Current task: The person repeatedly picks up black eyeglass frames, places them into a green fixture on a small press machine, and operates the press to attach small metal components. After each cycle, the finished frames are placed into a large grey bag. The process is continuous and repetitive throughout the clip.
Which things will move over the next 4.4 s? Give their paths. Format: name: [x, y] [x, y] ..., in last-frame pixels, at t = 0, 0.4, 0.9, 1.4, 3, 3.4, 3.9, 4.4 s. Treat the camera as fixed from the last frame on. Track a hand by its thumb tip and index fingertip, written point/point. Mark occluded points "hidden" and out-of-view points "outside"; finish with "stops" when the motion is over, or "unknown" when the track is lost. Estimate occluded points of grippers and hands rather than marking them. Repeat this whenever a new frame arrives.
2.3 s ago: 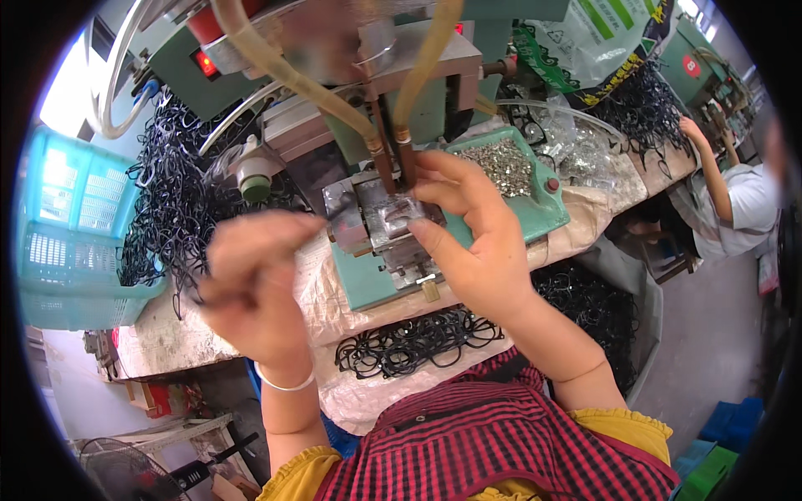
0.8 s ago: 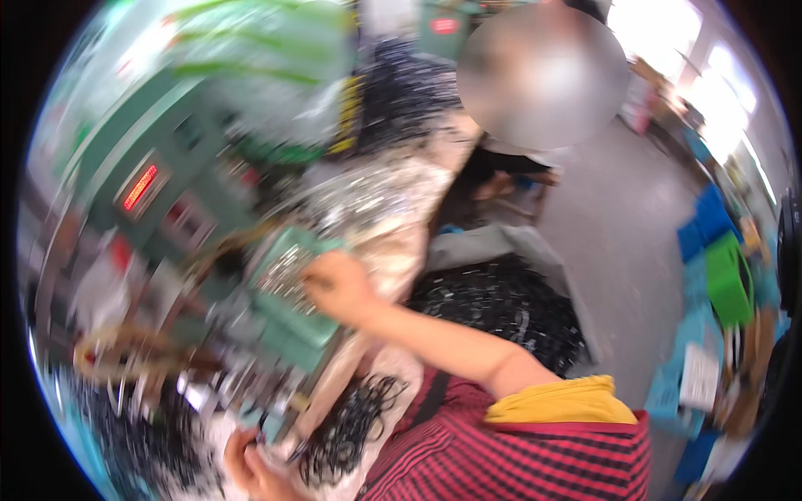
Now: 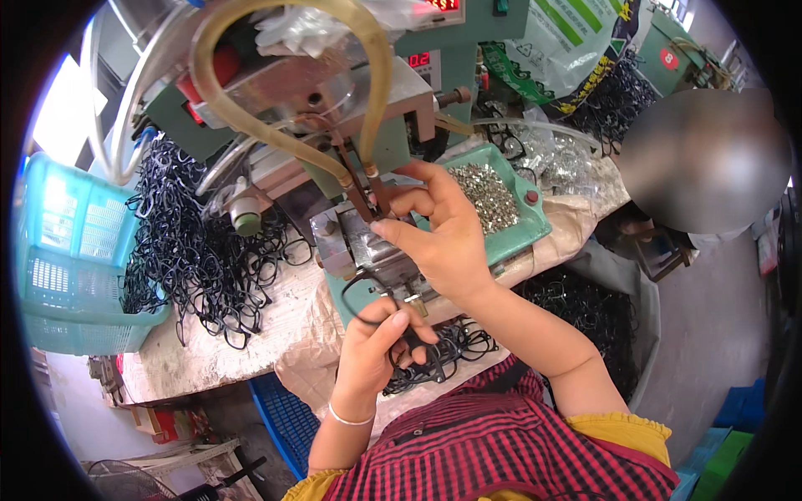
black eyeglass frame: [382, 313] [469, 306] [593, 161] hidden [537, 317] [573, 326] hidden hidden
clear plastic bag of metal parts: [564, 169] [564, 169] [562, 173] [574, 179] [499, 338] [509, 355] [519, 309] [510, 230]
left hand: [402, 319]/[412, 322] [470, 303]/[494, 325] [448, 326]/[460, 321] [467, 337]/[477, 331] [482, 294]/[517, 306] [494, 306]/[532, 326] [529, 305]/[539, 284] [505, 205]/[518, 200]
right hand: [381, 226]/[393, 171] [464, 337]/[443, 295] [580, 175]/[595, 184] [603, 170]/[600, 177] [519, 344]/[546, 306] [561, 347]/[587, 316] [556, 295]/[555, 272] [507, 197]/[512, 196]

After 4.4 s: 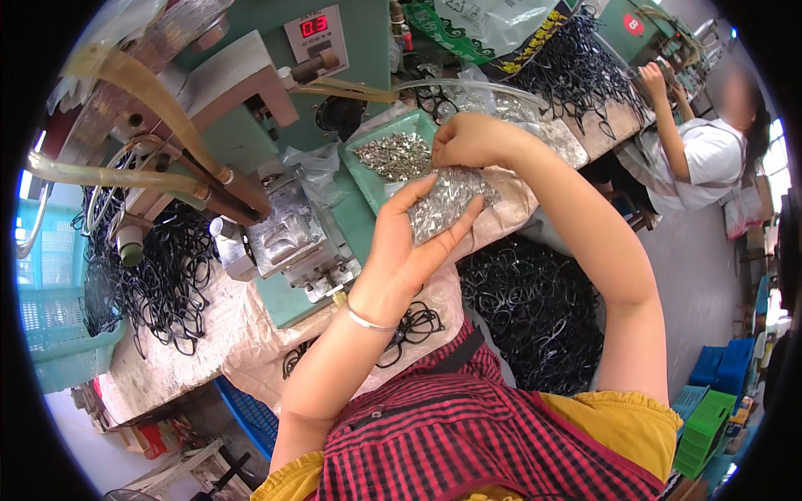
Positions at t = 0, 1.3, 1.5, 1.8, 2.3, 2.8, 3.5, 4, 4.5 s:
clear plastic bag of metal parts: [445, 203] [434, 160] [435, 169] [437, 166] [400, 153] [401, 149] [391, 150] [374, 154] [360, 158]
left hand: [430, 179]/[447, 172] [412, 148]/[457, 148] [413, 154]/[468, 151] [395, 198]/[423, 188] [354, 152]/[373, 132] [351, 153]/[373, 129] [346, 157]/[373, 129] [330, 161]/[350, 144] [315, 152]/[336, 131]
right hand: [436, 168]/[444, 166] [444, 124]/[473, 140] [440, 161]/[477, 159] [436, 145]/[446, 143] [396, 133]/[406, 127] [380, 122]/[391, 117] [375, 119]/[388, 113] [365, 163]/[375, 151] [354, 143]/[361, 132]

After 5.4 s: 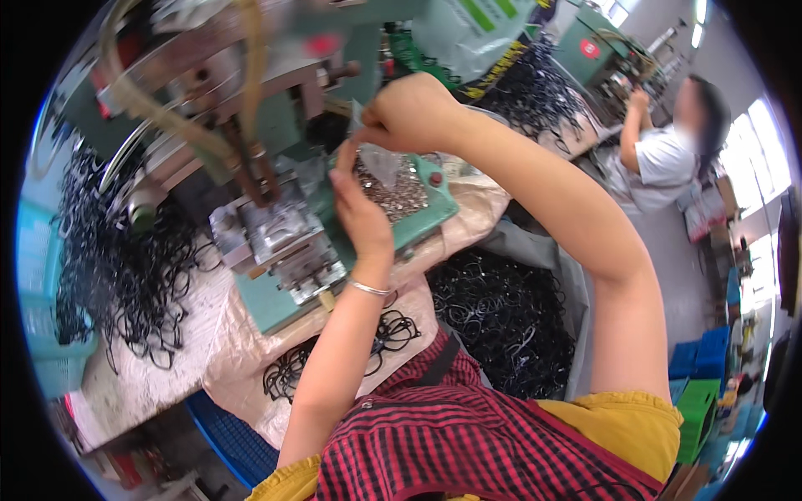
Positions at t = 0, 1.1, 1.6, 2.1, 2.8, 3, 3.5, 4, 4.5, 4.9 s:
clear plastic bag of metal parts: [378, 153] [374, 159] [409, 133] [403, 61] hidden hidden hidden hidden hidden hidden
black eyeglass frame: hidden hidden hidden hidden [155, 351] [155, 350] [182, 353] [316, 284] [303, 278] [321, 289]
left hand: [332, 172]/[348, 143] [326, 164]/[349, 144] [348, 159]/[353, 135] [397, 236]/[407, 218] [143, 340]/[139, 333] [143, 323]/[141, 320] [163, 325]/[165, 310] [310, 296]/[311, 284] [310, 326]/[299, 297] [145, 372]/[139, 354]
right hand: [358, 141]/[383, 132] [365, 142]/[390, 133] [432, 138]/[430, 141] [429, 73]/[427, 67] [452, 164]/[449, 152] [421, 201]/[426, 185] [390, 180]/[398, 173] [418, 152]/[420, 149] [354, 164]/[355, 159] [404, 155]/[403, 148]

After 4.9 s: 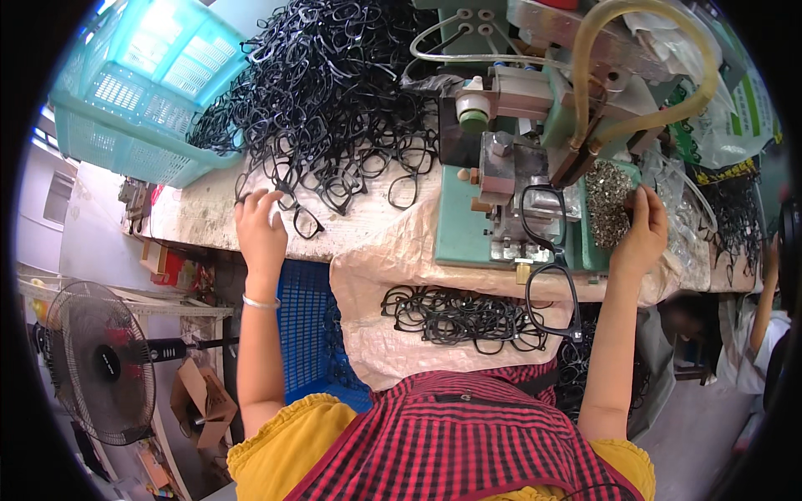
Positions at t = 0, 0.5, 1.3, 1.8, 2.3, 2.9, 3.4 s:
black eyeglass frame: [247, 188] [304, 182] [417, 98] [558, 256] [551, 261] stops
black eyeglass frame: [298, 213] [298, 213] [298, 213] [298, 213] [298, 213] [309, 217] [393, 217]
left hand: [276, 217]/[282, 199] [315, 168]/[338, 168] [379, 63]/[430, 66] [559, 234]/[562, 255] [342, 223]/[342, 224] [296, 218]/[301, 208] [384, 193]/[394, 201]
right hand: [639, 196]/[640, 188] [633, 264]/[639, 255] [562, 185]/[582, 148] [612, 210]/[620, 201] [658, 223]/[657, 214] [645, 257]/[650, 249] [569, 184]/[583, 161]

